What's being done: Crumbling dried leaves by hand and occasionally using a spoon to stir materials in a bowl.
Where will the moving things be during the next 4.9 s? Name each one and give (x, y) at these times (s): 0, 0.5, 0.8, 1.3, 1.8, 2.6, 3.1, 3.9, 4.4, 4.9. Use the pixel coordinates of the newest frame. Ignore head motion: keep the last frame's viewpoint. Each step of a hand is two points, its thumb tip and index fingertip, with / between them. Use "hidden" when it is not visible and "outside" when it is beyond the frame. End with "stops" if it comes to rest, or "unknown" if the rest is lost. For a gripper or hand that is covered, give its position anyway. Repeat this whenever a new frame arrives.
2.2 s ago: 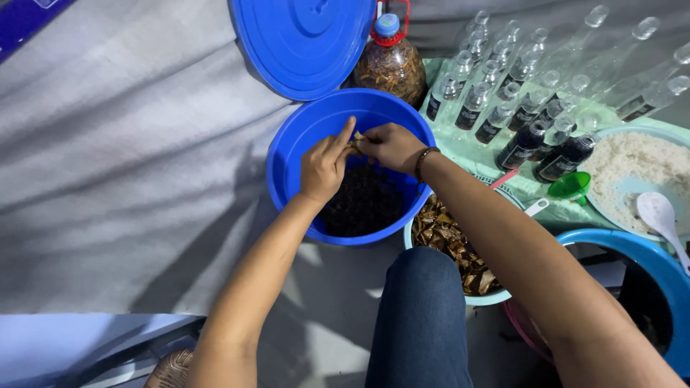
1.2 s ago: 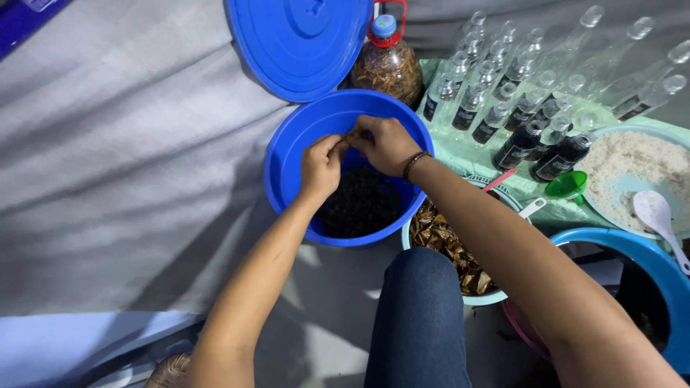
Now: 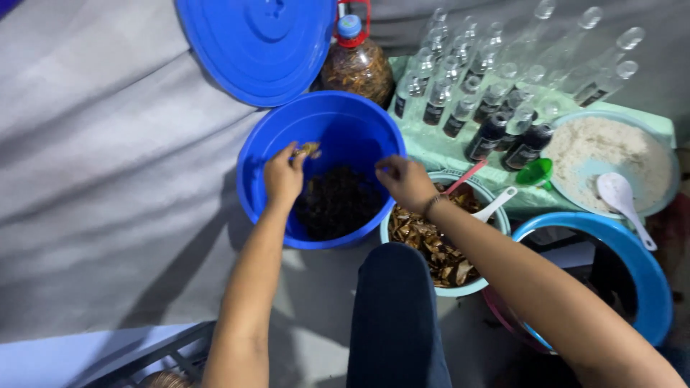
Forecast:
handful of dried brown leaf scraps: hidden hidden hidden hidden hidden hidden outside (583, 269) (579, 243) hidden
left hand: (303, 155)/(296, 146) (362, 182)/(363, 167) (433, 233)/(437, 219) (444, 236)/(443, 223) (441, 231)/(440, 220) (442, 235)/(444, 225) (456, 230)/(463, 215) (572, 265)/(575, 255) (577, 244)/(584, 243) (632, 238)/(633, 235)
right hand: (378, 175)/(378, 169) (538, 272)/(530, 262) (689, 327)/(685, 312) outside outside outside outside (594, 282)/(598, 267) (593, 244)/(589, 231) (621, 228)/(606, 220)

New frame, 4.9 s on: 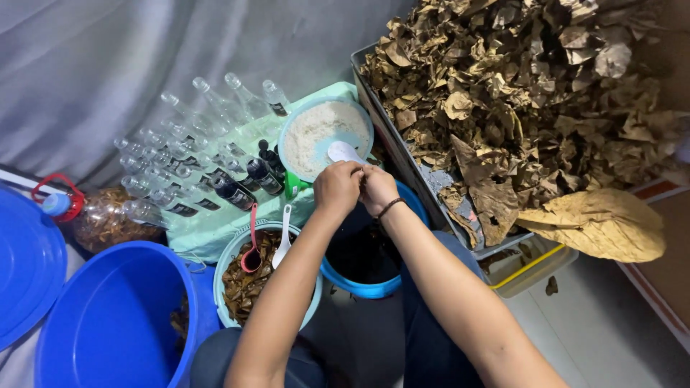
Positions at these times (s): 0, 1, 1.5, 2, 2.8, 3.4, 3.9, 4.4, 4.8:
handful of dried brown leaf scraps: hidden hidden hidden (393, 164) (410, 155) (442, 165) (442, 163) (436, 163) (424, 162)
left hand: (360, 174)/(360, 171) (409, 146)/(410, 150) (415, 141)/(416, 141) (406, 128)/(411, 120) (398, 160)/(406, 154) (409, 149)/(411, 142) (414, 151)/(414, 154) (401, 141)/(402, 139) (399, 141)/(401, 137)
right hand: (365, 166)/(358, 166) (450, 163)/(444, 160) (399, 158)/(394, 156) (401, 157)/(397, 149) (429, 144)/(411, 144) (465, 157)/(451, 150) (467, 154)/(451, 148) (459, 151)/(441, 147) (451, 145)/(429, 143)

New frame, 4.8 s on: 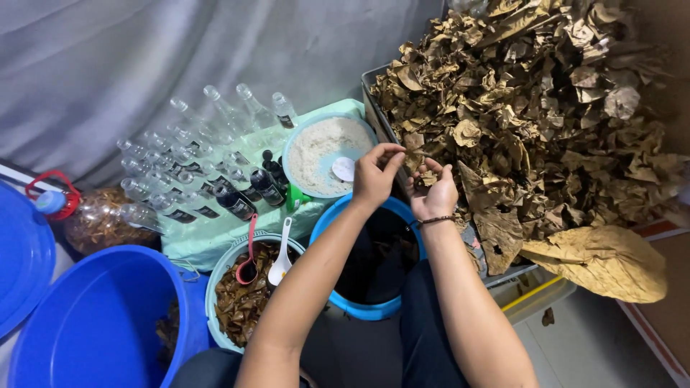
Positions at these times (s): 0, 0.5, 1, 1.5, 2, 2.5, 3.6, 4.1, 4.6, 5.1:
handful of dried brown leaf scraps: (425, 178) (423, 175) (428, 179) (470, 182) (471, 182) (468, 181) (443, 179) (445, 177) (445, 176) (424, 173)
left hand: (401, 156)/(403, 152) (412, 169)/(413, 166) (413, 166)/(410, 160) (432, 192)/(433, 178) (454, 193)/(450, 196) (438, 169)/(440, 168) (426, 158)/(423, 148) (414, 162)/(410, 159) (412, 148)/(410, 158) (407, 174)/(406, 171)
right hand: (452, 163)/(431, 160) (461, 155)/(420, 151) (452, 165)/(441, 161) (498, 175)/(488, 167) (498, 175)/(488, 167) (495, 176)/(485, 169) (464, 167)/(457, 163) (465, 165)/(459, 161) (465, 166)/(457, 161) (445, 161)/(435, 157)

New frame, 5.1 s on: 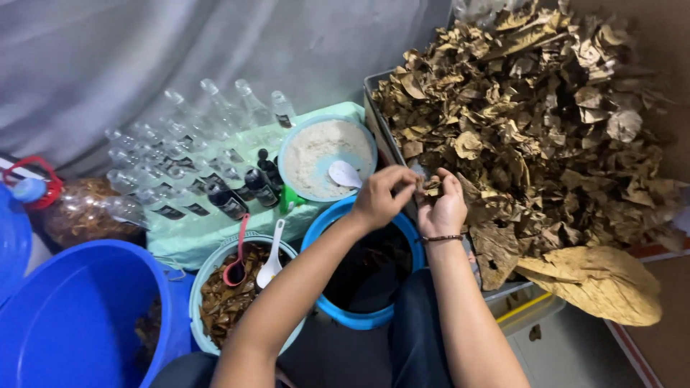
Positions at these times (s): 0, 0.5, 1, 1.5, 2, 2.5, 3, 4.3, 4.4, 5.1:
handful of dried brown leaf scraps: (431, 186) (330, 212) (243, 244) (153, 271) (84, 311) (61, 318) (70, 314) (33, 305) (23, 308) outside
left hand: (415, 187)/(414, 185) (323, 218)/(320, 212) (234, 261)/(242, 267) (157, 299)/(140, 295) (70, 331)/(56, 320) (62, 325)/(40, 315) (79, 309)/(66, 305) (56, 302)/(16, 295) (35, 308)/(17, 296) outside/(5, 318)
right hand: (454, 175)/(444, 171) (355, 187)/(327, 197) (260, 217)/(248, 222) (175, 230)/(153, 255) (100, 273)/(84, 291) (55, 291)/(22, 294) (44, 297)/(27, 279) (5, 286)/outside outside outside

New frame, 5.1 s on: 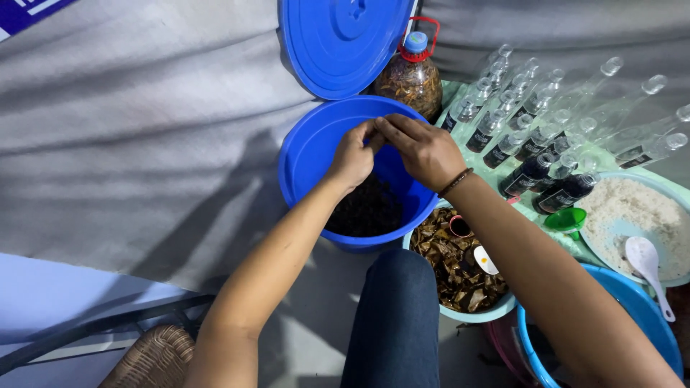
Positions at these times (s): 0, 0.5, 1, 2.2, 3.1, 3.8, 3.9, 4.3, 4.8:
handful of dried brown leaf scraps: (374, 135) (373, 129) (392, 122) (373, 130) (381, 136) (365, 124) (364, 121) (381, 118) (376, 120)
left hand: (385, 135)/(394, 133) (376, 121)/(379, 116) (387, 132)/(386, 102) (378, 128)/(381, 135) (384, 137)/(385, 133) (363, 117)/(368, 127) (357, 113)/(365, 123) (377, 123)/(382, 111) (371, 120)/(378, 116)
right hand: (392, 134)/(377, 118) (380, 122)/(379, 114) (389, 121)/(390, 118) (383, 127)/(380, 125) (392, 138)/(391, 135) (371, 125)/(375, 125) (370, 117)/(372, 126) (382, 121)/(391, 139) (381, 125)/(378, 130)

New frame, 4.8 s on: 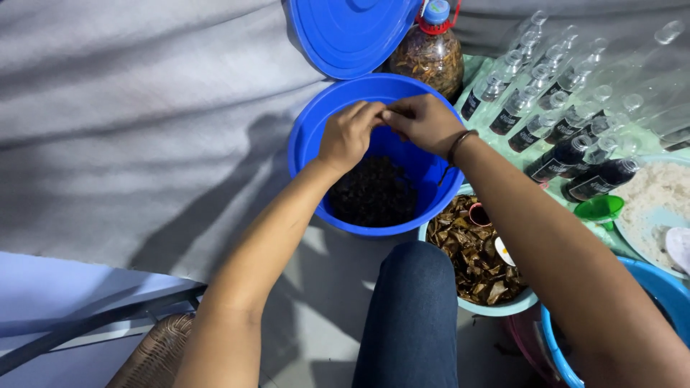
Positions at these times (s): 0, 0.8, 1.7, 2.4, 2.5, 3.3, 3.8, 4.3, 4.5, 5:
handful of dried brown leaf scraps: (383, 113) (381, 107) (370, 106) (377, 105) (380, 105) (380, 102) (383, 105) (379, 98) (376, 94) (384, 94)
left hand: (377, 112)/(385, 109) (379, 93)/(379, 109) (369, 98)/(375, 108) (376, 99)/(379, 108) (376, 100)/(383, 83) (375, 101)/(383, 103) (377, 100)/(380, 99) (373, 94)/(380, 82) (368, 97)/(365, 72) (372, 92)/(382, 92)
right hand: (388, 118)/(385, 123) (386, 104)/(386, 115) (375, 122)/(370, 91) (383, 103)/(381, 110) (385, 106)/(383, 112) (384, 99)/(384, 93) (385, 106)/(384, 109) (387, 99)/(387, 95) (386, 104)/(385, 95) (378, 107)/(387, 108)

